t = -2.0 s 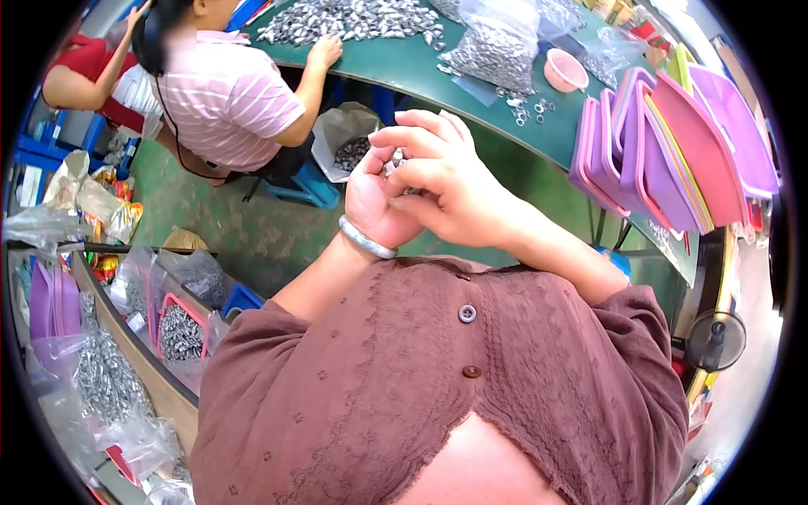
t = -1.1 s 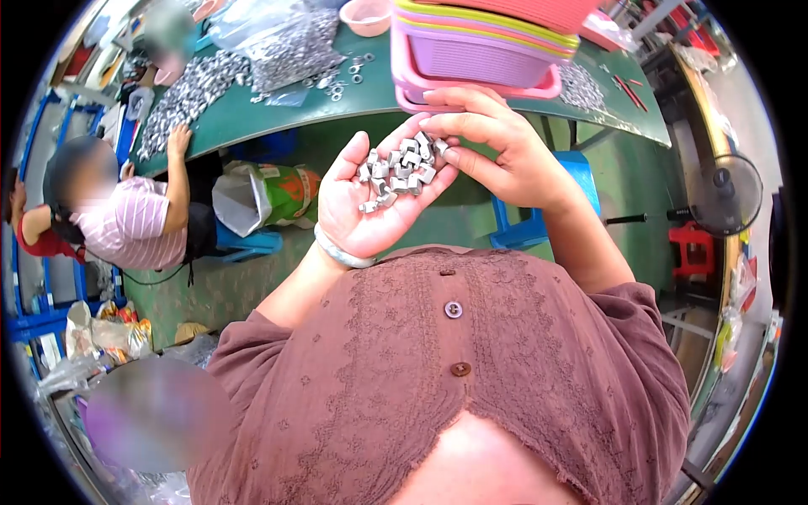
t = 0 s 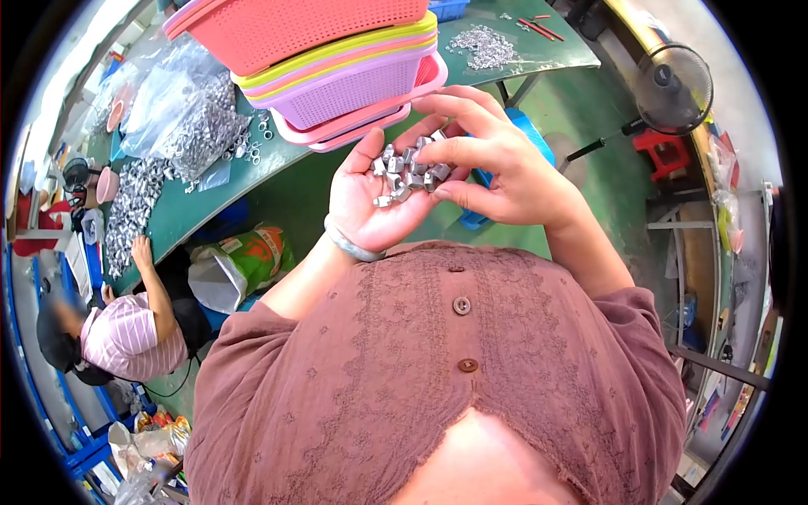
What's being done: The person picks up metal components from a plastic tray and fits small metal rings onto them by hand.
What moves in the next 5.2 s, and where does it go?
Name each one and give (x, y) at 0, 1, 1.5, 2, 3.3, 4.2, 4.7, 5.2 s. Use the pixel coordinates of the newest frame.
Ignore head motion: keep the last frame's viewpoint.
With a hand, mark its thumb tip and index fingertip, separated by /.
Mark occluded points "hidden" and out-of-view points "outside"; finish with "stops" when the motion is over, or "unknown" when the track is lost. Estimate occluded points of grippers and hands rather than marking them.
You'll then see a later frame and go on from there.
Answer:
handful of silver metal parts: (409, 169) (354, 200) (343, 213) (399, 191) (485, 38) outside outside (365, 10)
left hand: (372, 128)/(433, 112) (328, 150)/(383, 140) (318, 168)/(367, 161) (387, 145)/(426, 142) (474, 27)/(487, 27) outside outside (356, 5)/(358, 5)
right hand: (449, 186)/(431, 160) (376, 225)/(361, 181) (346, 241)/(334, 192) (411, 217)/(403, 165) (565, 95)/(565, 94) (520, 39)/(522, 34) stops

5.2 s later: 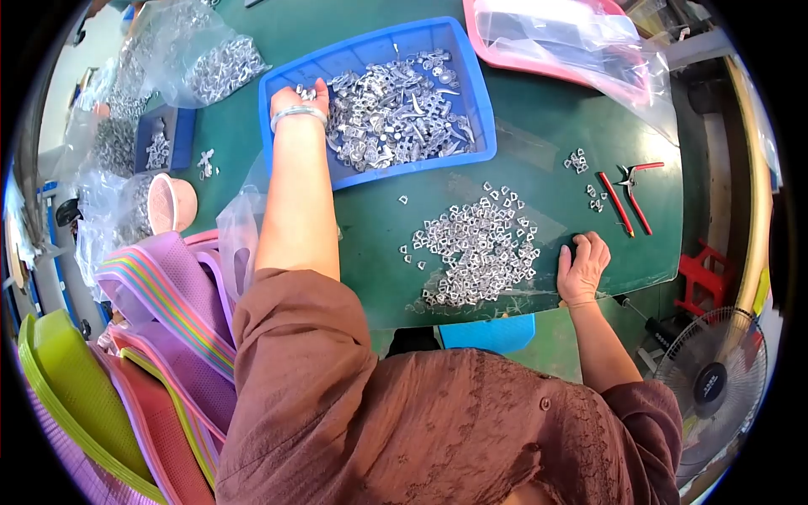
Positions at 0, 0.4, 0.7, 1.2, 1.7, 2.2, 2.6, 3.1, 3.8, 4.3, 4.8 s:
blue plastic tray of metal parts: (379, 104) (379, 104) (379, 104) (379, 104) (379, 104) (379, 104) (379, 104) (373, 103) outside (382, 74) (382, 74)
left hand: (286, 87)/(296, 77) (323, 76)/(311, 72) (385, 129)/(385, 125) (387, 132)/(377, 130) (405, 133)/(410, 125) (364, 98)/(361, 80) (404, 162)/(414, 174) (383, 153)/(398, 156) (362, 24)/(374, 33) (398, 187)/(391, 174) (386, 297)/(366, 280)
right hand: (566, 250)/(577, 237) (567, 249)/(577, 237) (567, 249)/(578, 237) (566, 249)/(578, 237) (567, 249)/(578, 236) (566, 249)/(577, 236) (567, 250)/(577, 236) (566, 250)/(578, 238) (569, 252)/(581, 240) (570, 257)/(582, 247) (528, 325)/(537, 306)

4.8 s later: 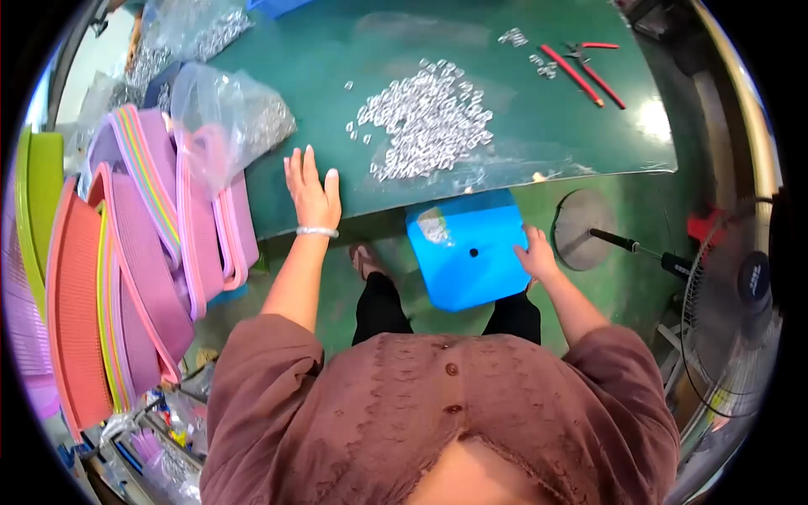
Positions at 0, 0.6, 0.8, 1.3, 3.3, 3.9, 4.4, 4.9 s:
blue plastic stool: (471, 251) (445, 253) (432, 218) stops
small silver D-shaped component: hidden hidden hidden hidden hidden (449, 91) (404, 127) (401, 142)
left hand: (330, 169)/(308, 147) (334, 173)/(310, 151) (334, 173)/(311, 151) (331, 176)/(307, 157) outside (349, 85)/(341, 85) (381, 122)/(386, 129) (387, 136)/(396, 143)
right hand: (517, 246)/(524, 224) (485, 274)/(490, 238) (500, 255)/(499, 246) (434, 399)/(438, 395) (728, 270)/(742, 228) (458, 99)/(454, 91) (415, 132)/(408, 127) (410, 141)/(408, 146)

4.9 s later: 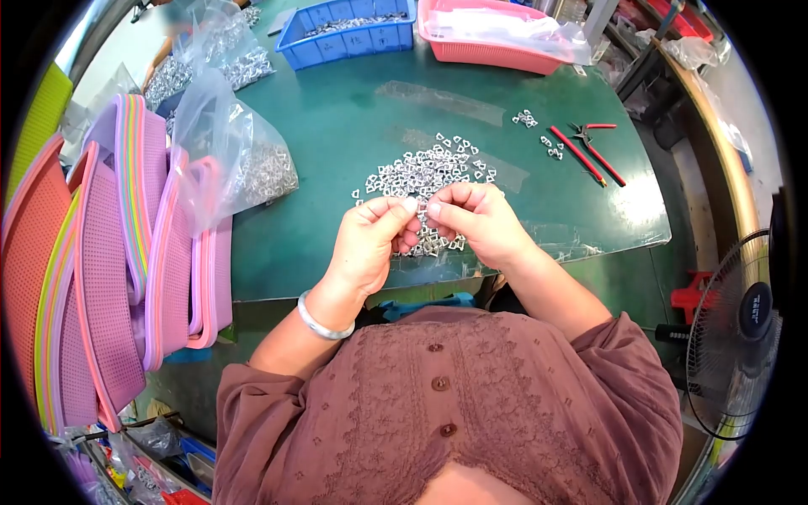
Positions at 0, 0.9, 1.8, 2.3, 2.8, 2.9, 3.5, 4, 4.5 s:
small silver D-shaped component: (423, 208) (420, 214) (478, 150) hidden hidden hidden hidden hidden hidden
small silver D-shaped component: hidden hidden hidden (440, 135) (408, 195) (411, 202) (414, 218) stops
left hand: (408, 201)/(415, 210) (411, 212)/(413, 224) (380, 223)/(384, 227) (361, 234)/(369, 220) (398, 204)/(407, 208) (403, 207)/(410, 216) (402, 221)/(410, 230) stops
right hand: (434, 207)/(430, 214) (431, 214)/(425, 216) (484, 155)/(481, 150) (445, 134)/(441, 130) (415, 188)/(415, 187) (421, 199)/(419, 201) (427, 212)/(424, 217) (421, 213)/(420, 220) (421, 217)/(417, 220)

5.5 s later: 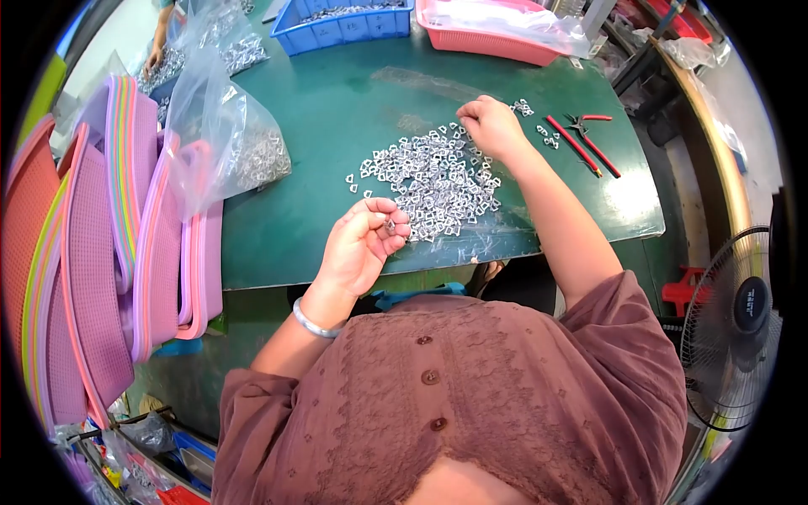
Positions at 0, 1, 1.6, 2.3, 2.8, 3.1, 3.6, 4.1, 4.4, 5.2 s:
small silver D-shaped component: hidden (418, 187) (421, 204) hidden hidden hidden hidden hidden hidden hidden
small silver D-shaped component: hidden hidden hidden hidden (422, 227) (421, 217) (426, 221) (407, 194) (398, 168) (390, 159)
left hand: (380, 211)/(389, 209) (408, 194)/(412, 203) (410, 204)/(411, 202) (378, 215)/(386, 209) (412, 221)/(413, 231) (412, 218)/(415, 226) (420, 224)/(421, 226) (403, 199)/(407, 207) (392, 173)/(394, 178) (382, 159)/(384, 161)
right hand: (466, 120)/(462, 117) (427, 186)/(428, 190) (430, 206)/(423, 201) (447, 229)/(444, 224) (439, 230)/(433, 222) (438, 222)/(431, 210) (436, 218)/(436, 216) (416, 191)/(420, 194) (407, 166)/(409, 165) (492, 174)/(482, 160)

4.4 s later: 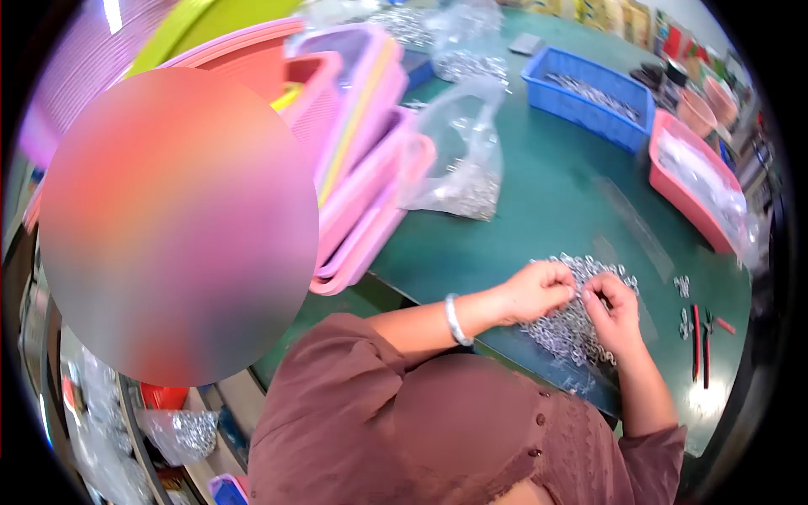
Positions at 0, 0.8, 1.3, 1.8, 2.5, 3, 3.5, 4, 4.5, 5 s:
small silver D-shaped component: (579, 292) (580, 282) (511, 278) (568, 236) (585, 264) (593, 275) (591, 266) (596, 273) stops
left hand: (573, 292)/(572, 296) (575, 278)/(575, 280) (503, 279)/(502, 282) (560, 233)/(560, 239) (579, 262)/(577, 270) (589, 271)/(589, 279) (585, 263)/(584, 270) (590, 267)/(589, 277) stops
right hand: (587, 295)/(589, 295) (636, 348)/(638, 332) (498, 396)/(496, 383) (500, 380)/(495, 369) (580, 435)/(578, 424) (606, 285)/(599, 283) (598, 269)/(594, 272) (602, 277)/(597, 279) stops

